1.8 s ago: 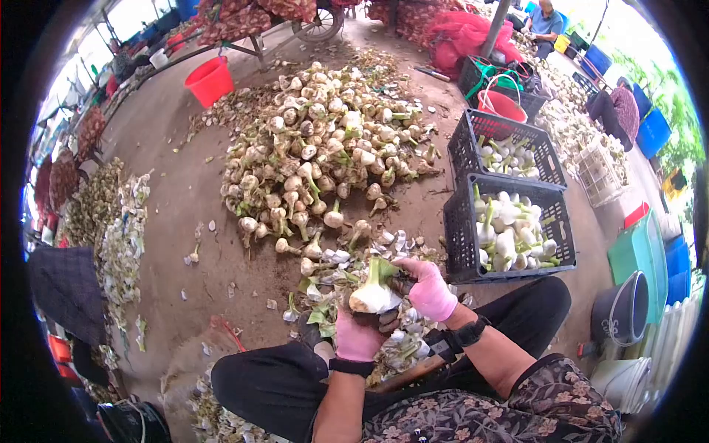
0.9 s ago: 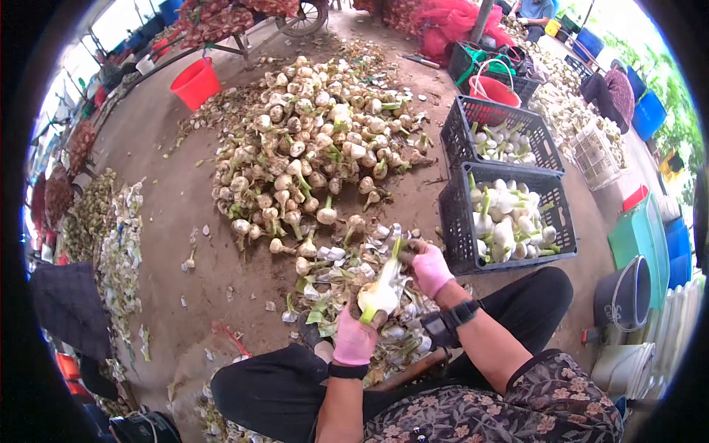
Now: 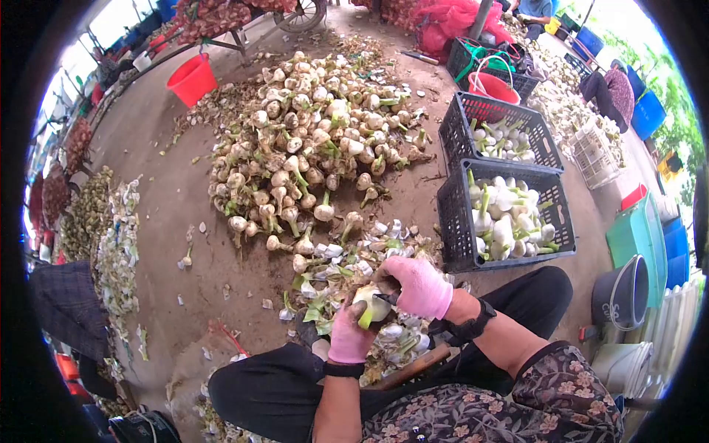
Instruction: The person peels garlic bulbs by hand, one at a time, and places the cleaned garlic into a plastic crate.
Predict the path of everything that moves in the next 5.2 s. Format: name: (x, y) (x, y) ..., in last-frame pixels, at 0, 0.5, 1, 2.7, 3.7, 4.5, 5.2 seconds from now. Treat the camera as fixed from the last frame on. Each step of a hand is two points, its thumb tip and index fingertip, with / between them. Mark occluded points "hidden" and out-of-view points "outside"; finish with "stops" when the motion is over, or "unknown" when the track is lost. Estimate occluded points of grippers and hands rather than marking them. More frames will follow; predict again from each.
garlic bulb with green stem: (353, 220) (353, 220) (353, 220) (341, 251) (343, 298) (347, 296) (375, 294)
small knife: (387, 297) (404, 276) (396, 292) hidden (372, 290) (383, 292) (384, 288)
left hand: (359, 303)/(365, 283) (374, 305)/(368, 278) (380, 306)/(375, 289) (357, 285)/(331, 275) (369, 304)/(341, 285) (336, 292)/(345, 285) (376, 310)/(363, 286)
right hand: (393, 293)/(382, 280) (405, 280)/(390, 267) (400, 284)/(391, 277) (359, 271)/(349, 262) (372, 294)/(345, 267) (390, 295)/(373, 277) (402, 264)/(390, 254)

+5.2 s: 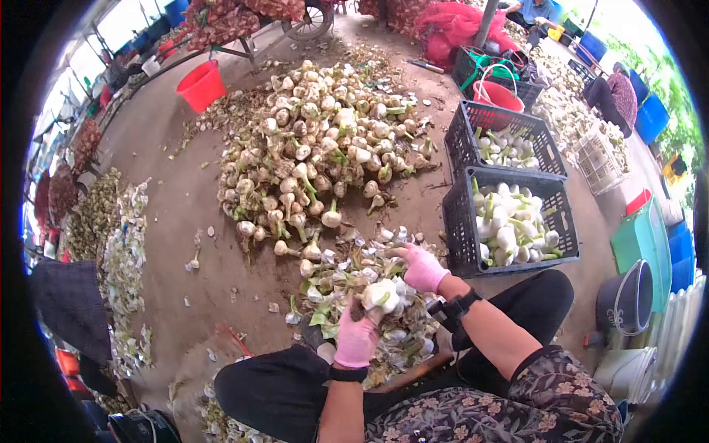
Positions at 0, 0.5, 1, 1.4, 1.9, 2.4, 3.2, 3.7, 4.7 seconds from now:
garlic bulb with green stem: (331, 218) (331, 218) (331, 218) (331, 218) (331, 218) (331, 218) (346, 279) (364, 286) (363, 290)
small knife: (389, 290) (390, 287) (396, 286) (401, 285) (396, 300) hidden hidden (366, 272) (396, 275)
left hand: (381, 313)/(368, 289) (361, 298)/(359, 285) (370, 306)/(386, 293) (384, 300)/(370, 283) (377, 299)/(358, 285) (376, 305)/(367, 295) (350, 278)/(336, 273) (370, 298)/(341, 281) (334, 288)/(355, 279)
right hand: (407, 268)/(395, 259) (397, 283)/(382, 273) (401, 287)/(399, 281) (402, 288)/(382, 270) (402, 298)/(375, 268) (483, 163)/(475, 151) (348, 277)/(346, 258) (353, 271)/(353, 253) (385, 277)/(377, 258)

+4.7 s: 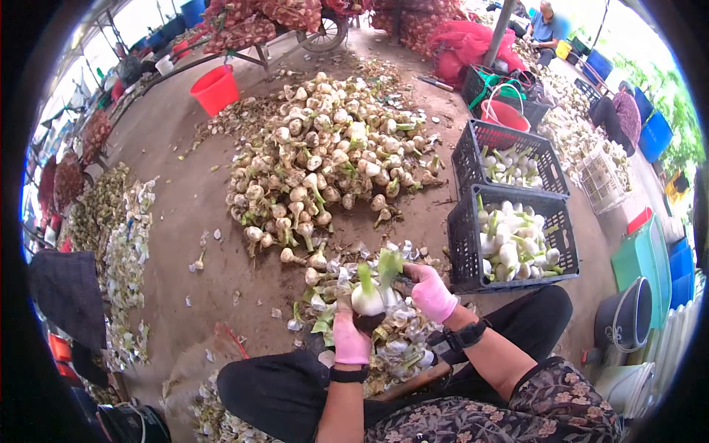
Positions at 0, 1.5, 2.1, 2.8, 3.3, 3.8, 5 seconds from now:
garlic bulb with green stem: (368, 299) (373, 308) (383, 311) (381, 305) (380, 302) (476, 189) hidden
garlic bulb with green stem: (379, 203) (379, 203) (379, 203) (379, 203) (379, 203) (379, 203) (370, 298)
left hand: (342, 295)/(362, 288) (348, 307)/(365, 293) (395, 315)/(375, 292) (397, 314)/(368, 285) (398, 309)/(366, 285) (375, 307)/(359, 295) (383, 300)/(358, 277)
right hand: (392, 286)/(385, 268) (399, 297)/(388, 288) (400, 298)/(384, 292) (409, 285)/(393, 276) (417, 292)/(397, 267) (461, 210)/(459, 199) (392, 260)/(389, 253)

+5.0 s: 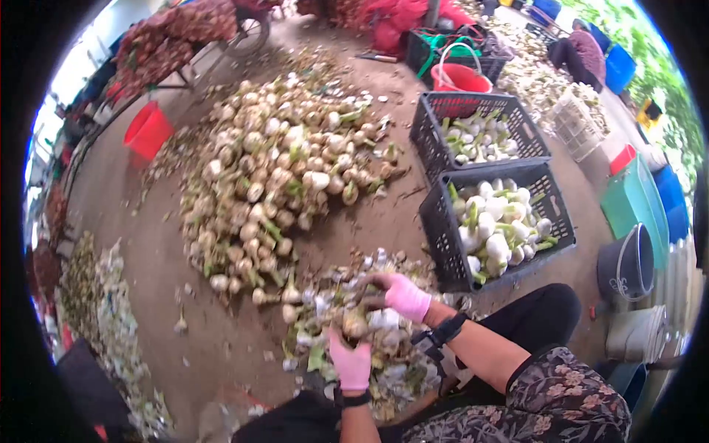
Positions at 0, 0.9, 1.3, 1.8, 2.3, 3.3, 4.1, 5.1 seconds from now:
garlic bulb with green stem: (354, 324) (347, 339) (348, 338) (369, 342) (361, 340) (357, 350) (349, 358) (494, 217)
small knife: hidden (374, 337) (381, 341) (380, 343) (379, 345) (383, 365) (366, 380) hidden
left hand: (366, 340)/(332, 321) (314, 361)/(342, 344) (357, 357)/(337, 340) (369, 370)/(350, 345) (368, 364)/(354, 354) (320, 363)/(330, 350) (358, 373)/(345, 351) (349, 342)/(353, 330)
right hand: (362, 301)/(358, 290) (364, 341)/(352, 325) (375, 344)/(361, 332) (381, 307)/(367, 294) (383, 348)/(364, 337) (369, 379)/(364, 371) (371, 375)/(354, 378) (529, 250)/(525, 221)

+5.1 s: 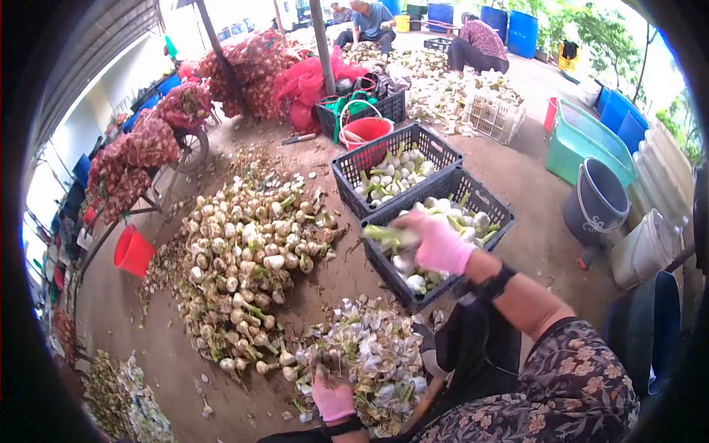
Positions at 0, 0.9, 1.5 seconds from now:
garlic bulb with green stem: (403, 237) (383, 179) (375, 159)
left hand: (315, 367)/(316, 357) (364, 368)/(362, 371) (363, 375)/(360, 378)
right hand: (411, 251)/(396, 232) (375, 182)/(373, 179) (397, 152)/(394, 150)

